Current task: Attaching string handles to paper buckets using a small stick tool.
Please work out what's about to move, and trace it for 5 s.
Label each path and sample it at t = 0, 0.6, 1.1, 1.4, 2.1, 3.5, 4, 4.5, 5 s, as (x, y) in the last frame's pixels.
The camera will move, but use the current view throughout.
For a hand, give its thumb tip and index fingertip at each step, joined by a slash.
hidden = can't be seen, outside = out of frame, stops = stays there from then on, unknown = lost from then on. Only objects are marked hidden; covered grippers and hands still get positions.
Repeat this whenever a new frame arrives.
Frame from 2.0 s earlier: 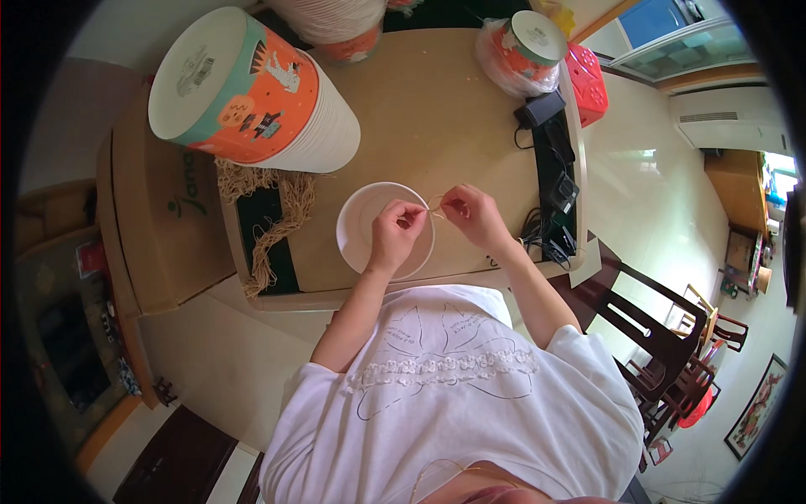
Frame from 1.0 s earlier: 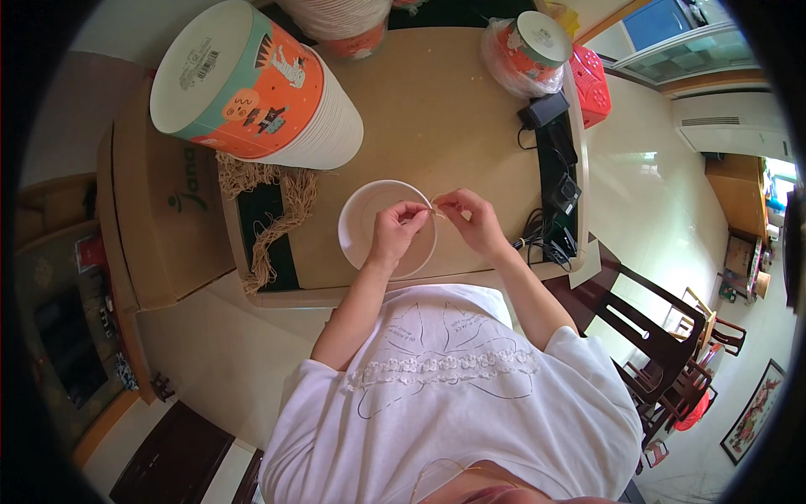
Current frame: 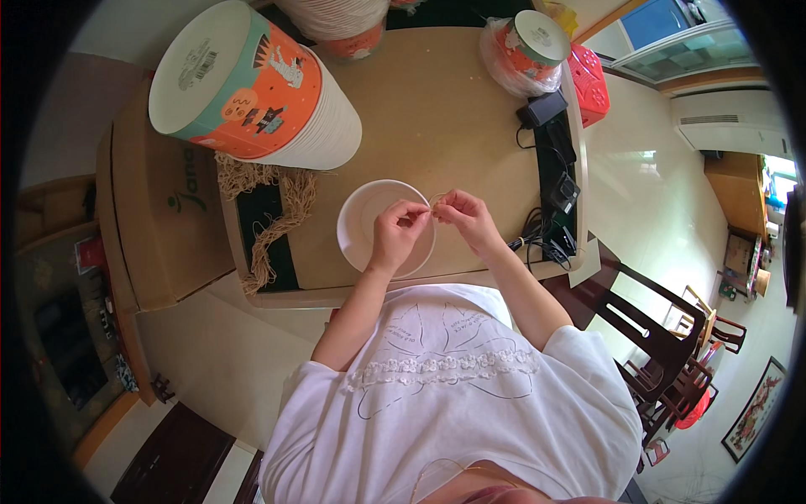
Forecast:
left hand: (426, 215)/(427, 211) (427, 220)/(425, 218) (426, 216)/(426, 214) (423, 214)/(426, 216) (425, 219)/(426, 215) (422, 222)/(421, 220) (409, 222)/(408, 223) (414, 227)/(412, 226) (419, 223)/(416, 222)
right hand: (438, 206)/(437, 208) (440, 200)/(440, 201) (437, 205)/(439, 205) (435, 217)/(437, 213) (436, 219)/(434, 212) (433, 224)/(431, 220) (438, 221)/(431, 209) (441, 210)/(443, 205) (451, 207)/(454, 205)

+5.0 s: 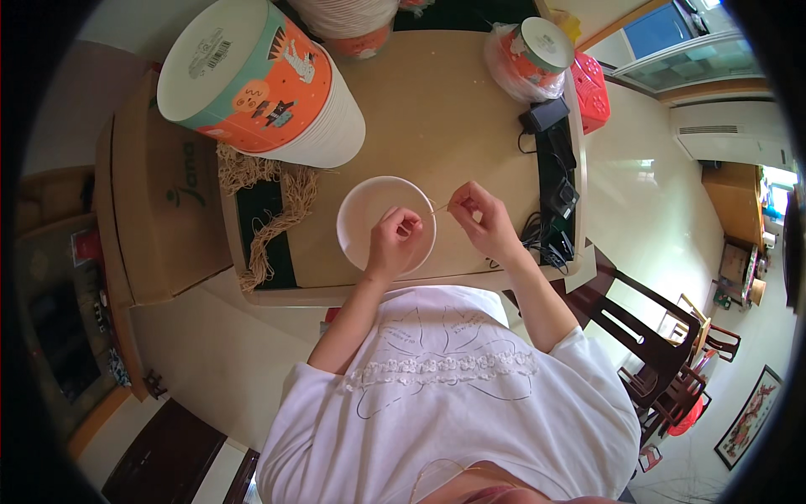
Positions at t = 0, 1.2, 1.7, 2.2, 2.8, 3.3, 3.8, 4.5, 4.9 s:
tan string handle: (438, 207) (443, 199) (434, 195) (445, 208) (449, 220) (442, 211) (446, 201) stops
left hand: (420, 223)/(417, 222) (427, 214)/(427, 206) (411, 208)/(406, 196) (427, 242)/(418, 231) (438, 225)/(437, 220) (431, 228)/(432, 226) (433, 224)/(434, 224) (426, 222)/(425, 225) (429, 223)/(428, 220)
right hand: (453, 208)/(455, 207) (459, 195)/(460, 192) (459, 195)/(461, 193) (473, 214)/(475, 212) (468, 221)/(469, 218) (447, 193)/(447, 188) (448, 227)/(445, 221) (458, 220)/(459, 217) (452, 214)/(448, 209)

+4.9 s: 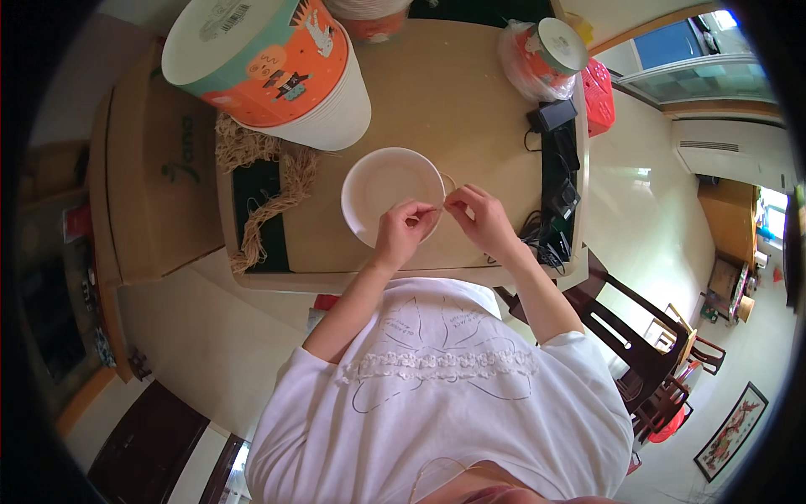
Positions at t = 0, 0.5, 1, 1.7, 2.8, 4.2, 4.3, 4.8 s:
paper bucket with white interior: (392, 198) (392, 196) (394, 196) (395, 208) (399, 220) (417, 195) (417, 197) (421, 204)
tan string handle: (450, 190) (451, 195) (452, 199) (452, 208) (458, 214) (435, 247) (431, 244) (418, 253)
left hand: (431, 214)/(430, 210) (438, 203)/(435, 200) (436, 201)/(433, 206) (434, 209)/(431, 212) (451, 234)/(448, 232) (424, 248)/(423, 244) (424, 250)/(423, 246) (408, 255)/(406, 253)
right hand: (457, 206)/(453, 201) (458, 214)/(460, 207) (469, 220)/(472, 216) (476, 220)/(475, 217) (471, 241)/(472, 238) (446, 258)/(448, 254) (444, 239)/(439, 231) (434, 247)/(436, 247)

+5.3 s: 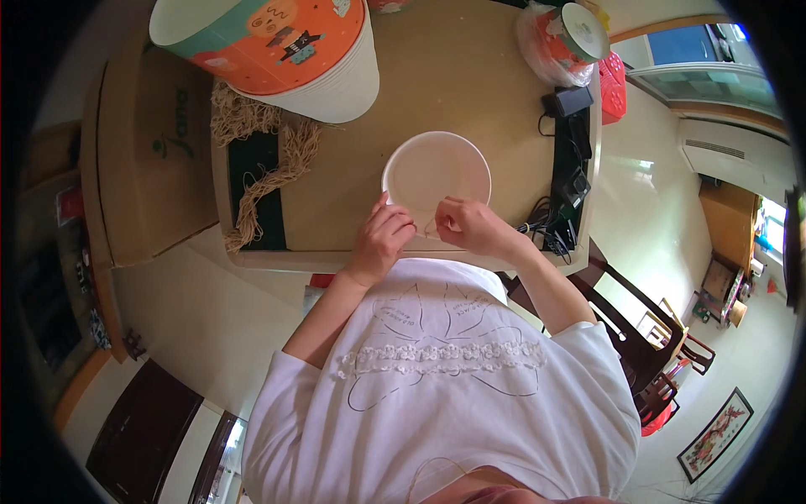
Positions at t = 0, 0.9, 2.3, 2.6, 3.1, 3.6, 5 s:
paper bucket with white interior: (436, 184) (438, 182) (442, 185) (441, 187) (440, 180) (429, 163) (412, 174)
tan string handle: (426, 229) (428, 225) (432, 224) (432, 230) (453, 221) (454, 195) (446, 172)
left hand: (406, 231)/(410, 231) (420, 230)/(422, 226) (414, 237)/(418, 232) (413, 235)/(418, 233) (419, 228)/(421, 230) (438, 217)/(441, 213) (444, 200)/(442, 200)
right hand: (445, 231)/(447, 224) (440, 231)/(437, 224) (439, 208)/(438, 205) (446, 221)/(445, 218) (471, 231)/(469, 225) (458, 223)/(464, 217) (457, 214)/(462, 207)

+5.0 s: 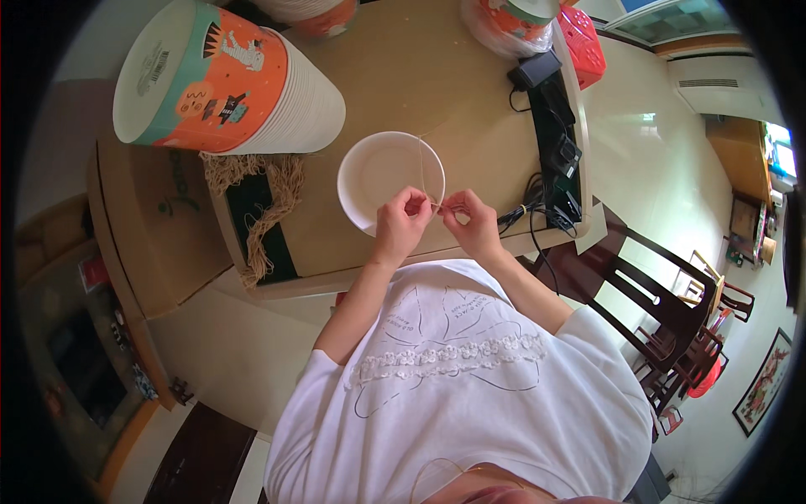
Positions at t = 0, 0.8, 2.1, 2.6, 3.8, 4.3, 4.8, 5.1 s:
paper bucket with white interior: (390, 184) (387, 182) (385, 224) (390, 222) (407, 175) (418, 176) stops
tan string handle: (423, 174) (424, 169) (394, 246) (430, 216) (377, 118) (357, 115) (359, 122) (360, 121)
left hand: (427, 201)/(425, 202) (423, 197)/(422, 197) (363, 271)/(360, 269) (349, 233)/(337, 221) (371, 139)/(370, 133) (376, 143)/(382, 136) (379, 160)/(378, 148) (379, 160)/(379, 147)
right hand: (444, 212)/(447, 204) (438, 206)/(439, 198) (496, 188)/(489, 190) (501, 198)/(495, 219) (456, 79)/(460, 59) (383, 156)/(384, 151) (396, 160)/(397, 158) (395, 165)/(398, 162)

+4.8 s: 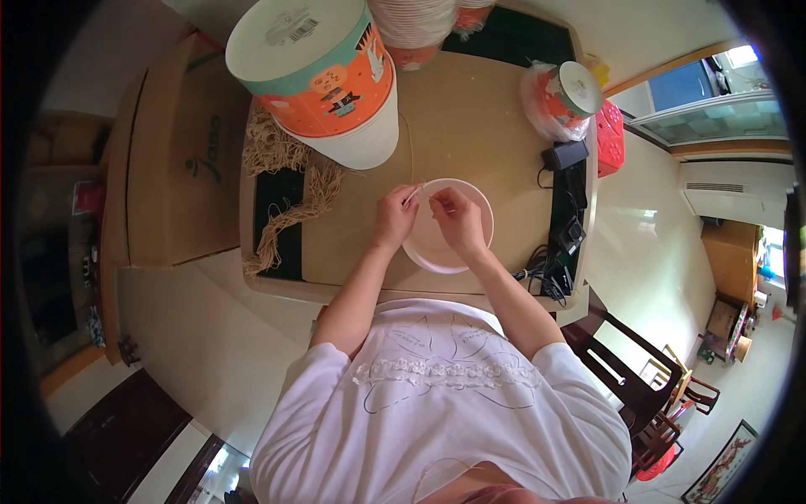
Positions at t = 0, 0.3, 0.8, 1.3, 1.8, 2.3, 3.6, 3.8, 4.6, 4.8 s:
paper bucket with white interior: (446, 226) (446, 226) (448, 227) (447, 231) (446, 235) (453, 220) (459, 213) (476, 205) (483, 205) (476, 201)
tan string handle: (411, 157) (411, 157) (412, 156) (411, 151) (431, 190) (479, 172) (507, 154) (458, 168) (457, 179) (457, 186)
left hand: (417, 196)/(419, 186) (416, 196)/(419, 185) (420, 199)/(422, 182) (418, 197)/(422, 189) (419, 198)/(425, 191) (436, 183)/(438, 171) (425, 186)/(427, 174) (433, 187)/(435, 166) (438, 184)/(439, 155) (435, 182)/(433, 158)
right hand: (433, 201)/(434, 200) (430, 206)/(433, 204) (434, 204)/(434, 197) (434, 186)/(433, 186) (445, 201)/(450, 198) (510, 161)/(514, 151) (604, 114)/(598, 89) (499, 174)/(499, 153) (466, 190)/(469, 189) (492, 184)/(492, 173)

